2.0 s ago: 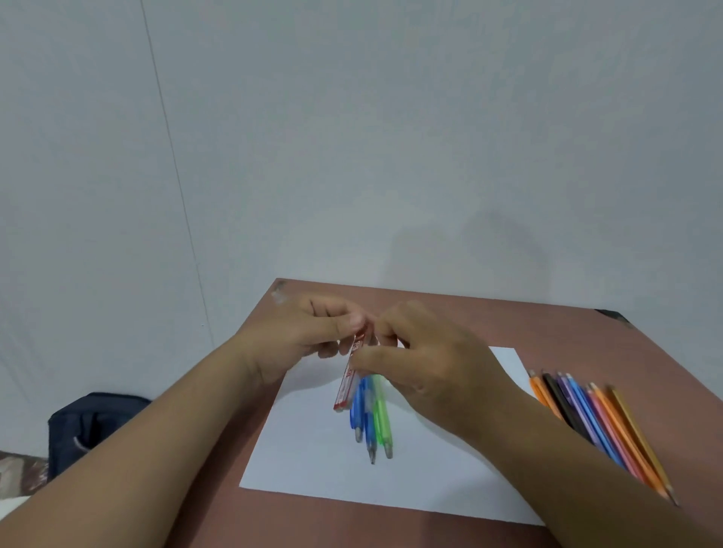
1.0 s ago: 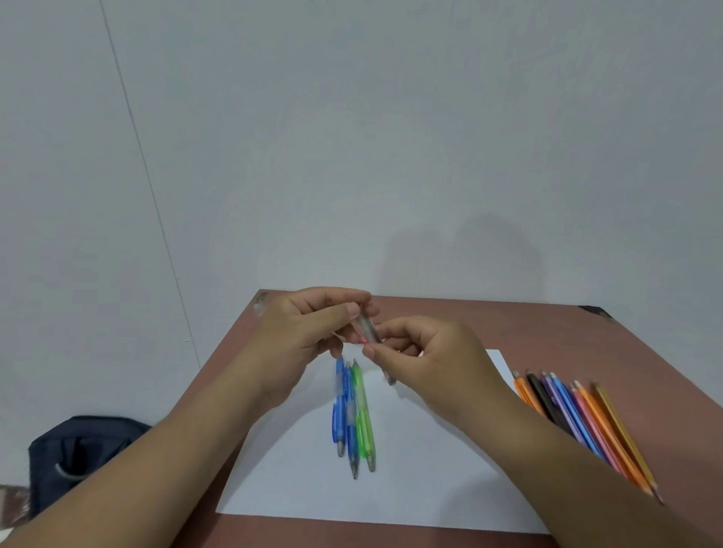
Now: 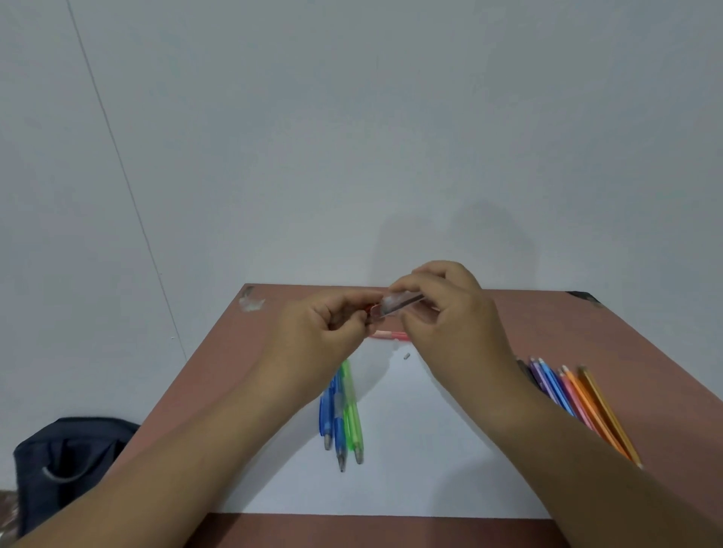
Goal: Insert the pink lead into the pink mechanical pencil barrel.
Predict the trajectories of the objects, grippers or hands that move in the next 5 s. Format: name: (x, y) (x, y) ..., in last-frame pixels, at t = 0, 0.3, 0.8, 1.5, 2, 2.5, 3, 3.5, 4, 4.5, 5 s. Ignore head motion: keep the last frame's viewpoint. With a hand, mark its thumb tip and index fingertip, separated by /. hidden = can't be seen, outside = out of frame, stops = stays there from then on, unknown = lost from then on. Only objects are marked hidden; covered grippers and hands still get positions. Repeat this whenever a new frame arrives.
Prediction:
clear lead case with red cap: (401, 301) (401, 294) (403, 296) (402, 303) (412, 291) (402, 314) (404, 309) (409, 303) (408, 301) (416, 298) (409, 303)
thin pencil lead: hidden hidden hidden hidden hidden hidden hidden (381, 317) (379, 316) (374, 306) (365, 297)
left hand: (359, 316)/(386, 294) (365, 318)/(381, 299) (358, 310)/(383, 300) (368, 314)/(386, 319) (347, 294)/(377, 310) (351, 292)/(387, 322) (351, 291)/(388, 324) (360, 318)/(371, 327) (366, 319)/(372, 328) (344, 303)/(350, 318) (336, 291)/(345, 297)
right hand: (416, 310)/(392, 292) (419, 296)/(392, 289) (418, 292)/(392, 263) (412, 302)/(380, 284) (436, 281)/(399, 255) (418, 298)/(381, 288) (419, 297)/(384, 283) (427, 291)/(398, 288) (425, 288)/(400, 287) (435, 286)/(416, 285) (420, 296)/(416, 297)

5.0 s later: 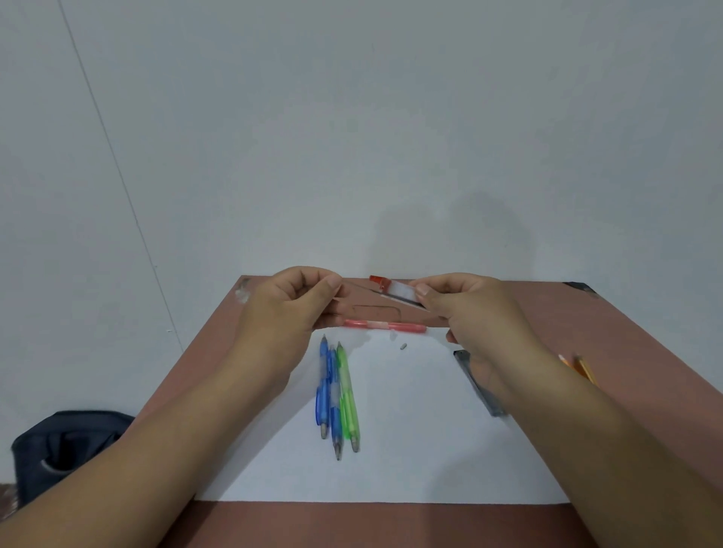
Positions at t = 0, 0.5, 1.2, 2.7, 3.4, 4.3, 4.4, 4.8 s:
clear lead case with red cap: (406, 294) (405, 296) (413, 295) (402, 381) stops
pink mechanical pencil: (383, 325) (383, 325) (383, 325) (383, 325) (391, 325) (365, 281) stops
thin pencil lead: (361, 287) (357, 285) (314, 272) (369, 306) (423, 275) (424, 247) (425, 246) (417, 252)
left hand: (332, 281)/(341, 287) (326, 280)/(336, 281) (275, 265)/(290, 271) (346, 284)/(349, 296) (385, 318)/(387, 310) (357, 287)/(369, 275) (357, 284)/(369, 271) (352, 282)/(369, 274)
right hand: (417, 286)/(413, 287) (412, 290)/(409, 293) (420, 290)/(406, 289) (383, 314)/(393, 309) (423, 282)/(420, 289) (415, 261)/(411, 254) (415, 259)/(413, 252) (407, 268)/(405, 257)

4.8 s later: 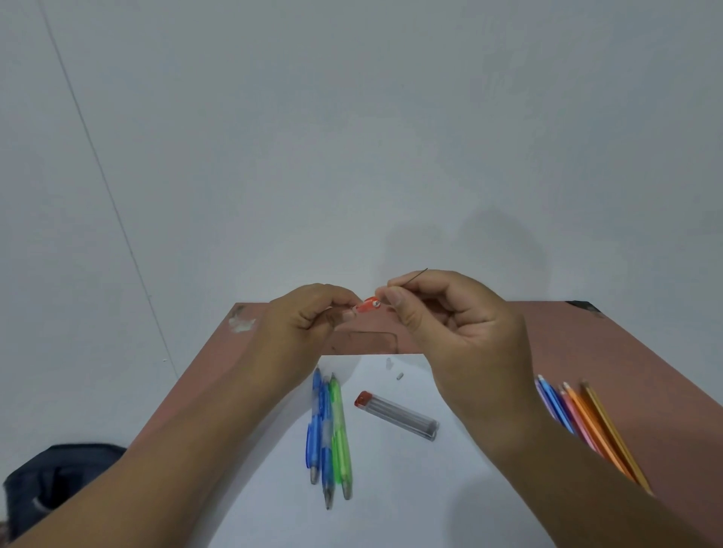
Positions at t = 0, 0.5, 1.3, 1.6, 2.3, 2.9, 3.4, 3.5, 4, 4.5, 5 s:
pink mechanical pencil: (354, 311) (356, 313) (351, 307) (351, 315) (357, 320) (357, 318) (353, 321) (350, 321) (342, 326) (348, 326) (364, 324)
thin pencil lead: (404, 284) (390, 295) hidden hidden hidden hidden hidden hidden hidden hidden hidden
small white pencil eraser: (400, 376) (400, 376) (398, 375) (394, 349) (395, 312) (402, 322) (397, 316) (393, 315) (383, 321) (390, 320) hidden
small clear pencil end cap: (390, 364) (390, 364) (390, 364) (390, 364) (390, 364) (390, 364) (390, 364) (390, 364) (390, 359) (395, 317) (403, 302)
left hand: (343, 311)/(360, 303) (353, 315)/(364, 300) (347, 317)/(351, 317) (348, 319)/(353, 318) (333, 320)/(353, 313) (328, 318)/(350, 310) (334, 318)/(350, 315) (329, 319)/(346, 316) (329, 326)/(343, 326) (334, 327)/(349, 327) (354, 330)/(363, 325)
right hand: (395, 301)/(392, 289) (392, 304)/(387, 297) (407, 367)/(414, 373) (404, 344)/(403, 355) (407, 314)/(403, 317) (412, 320)/(413, 334) (407, 313)/(402, 316) (406, 322)/(402, 322) (395, 350)/(387, 355) (398, 318)/(395, 314) (406, 305)/(396, 303)

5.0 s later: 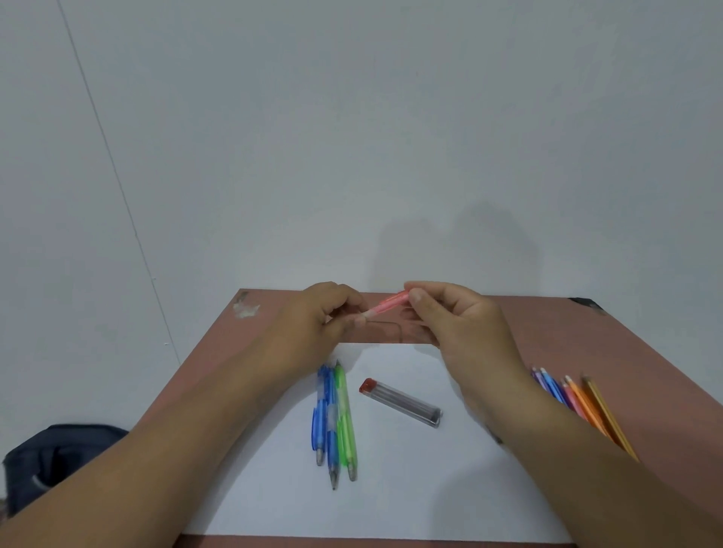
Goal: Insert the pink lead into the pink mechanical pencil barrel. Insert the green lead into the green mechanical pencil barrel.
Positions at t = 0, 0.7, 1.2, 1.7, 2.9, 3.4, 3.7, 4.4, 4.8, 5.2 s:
pink mechanical pencil: (371, 312) (486, 305) (493, 313) (496, 313) (494, 314) (466, 289) (561, 338) (650, 443) (646, 447) (643, 451)
small clear pencil end cap: (411, 292) (536, 265) (544, 276) (551, 280) (549, 280) (501, 236) (544, 278) hidden hidden hidden
left hand: (360, 318)/(370, 313) (405, 284)/(434, 361) (407, 293)/(440, 360) (406, 294)/(441, 356) (425, 348)/(433, 358) (421, 340)/(429, 349) (488, 361)/(491, 362) (604, 451)/(573, 396) (395, 382)/(396, 361) (300, 398)/(305, 372)
right hand: (414, 294)/(404, 292) (530, 255)/(512, 289) (536, 266)/(524, 297) (539, 271)/(530, 298) (537, 273)/(531, 298) (465, 257)/(438, 258) (531, 300)/(530, 291) (613, 388)/(613, 410) (501, 371)/(484, 374) (382, 392)/(394, 399)

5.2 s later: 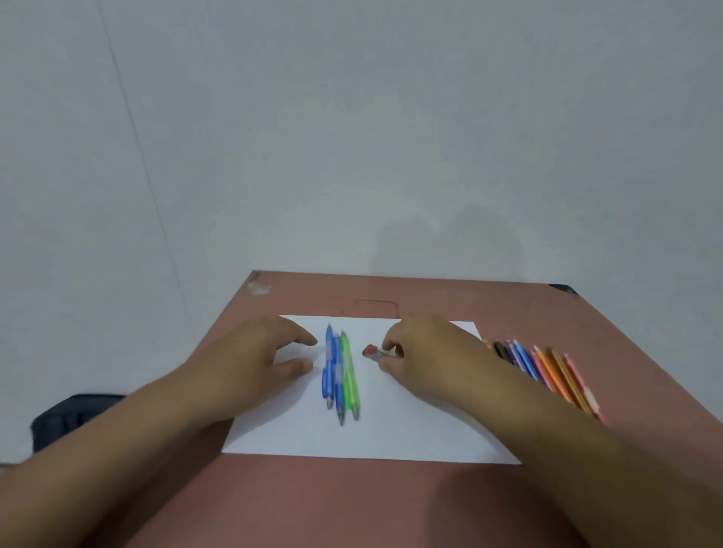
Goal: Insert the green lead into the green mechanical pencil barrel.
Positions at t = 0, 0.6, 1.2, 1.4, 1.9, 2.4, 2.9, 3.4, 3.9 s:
green mechanical pencil: (350, 375) (350, 375) (355, 383) (383, 312) (362, 312) (326, 313) (337, 323) (339, 325) (334, 321)
small translucent gray pencil end cap: (357, 414) (357, 414) (343, 403) (408, 276) (409, 287) (380, 370) stops
small white pencil eraser: hidden hidden hidden hidden hidden (372, 299) (385, 318) (394, 320) (405, 379)
left hand: (311, 357)/(314, 337) (303, 355)/(311, 339) (325, 344)/(346, 326) (363, 344)/(384, 316) (347, 321)/(357, 329) (311, 315)/(318, 320) (320, 326)/(332, 325) (320, 327)/(332, 325) (315, 325)/(327, 323)
right hand: (380, 354)/(390, 361) (368, 380)/(338, 375) (373, 377)/(350, 374) (398, 307)/(383, 304) (414, 287)/(407, 283) (385, 362)/(375, 369) (395, 320)/(390, 319) (406, 323)/(403, 330) (409, 369)/(402, 376)

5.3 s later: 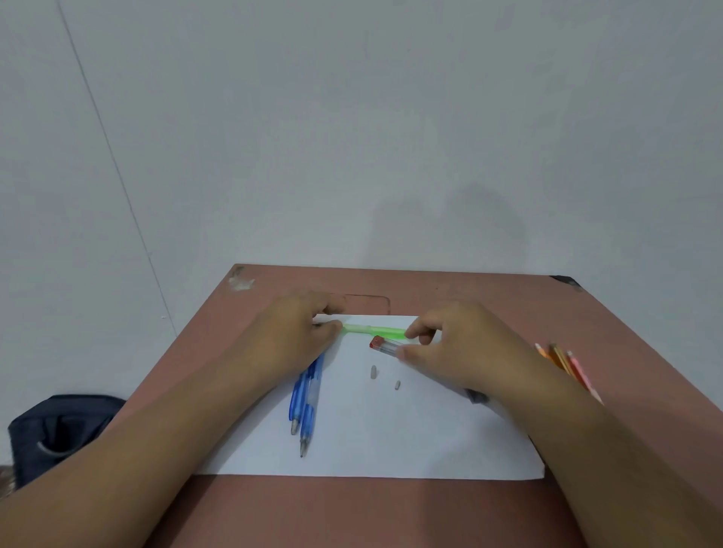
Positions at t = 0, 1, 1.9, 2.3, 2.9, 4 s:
clear lead case with red cap: (392, 350) (394, 318) (391, 294) (389, 296) (391, 297) (387, 302)
left hand: (336, 318)/(348, 308) (351, 310)/(377, 302) (356, 307)/(371, 305) stops
right hand: (396, 343)/(403, 338) (402, 332)/(383, 313) (409, 295)/(392, 257) (405, 297)/(384, 248) (402, 294)/(381, 248) (405, 295)/(382, 281)

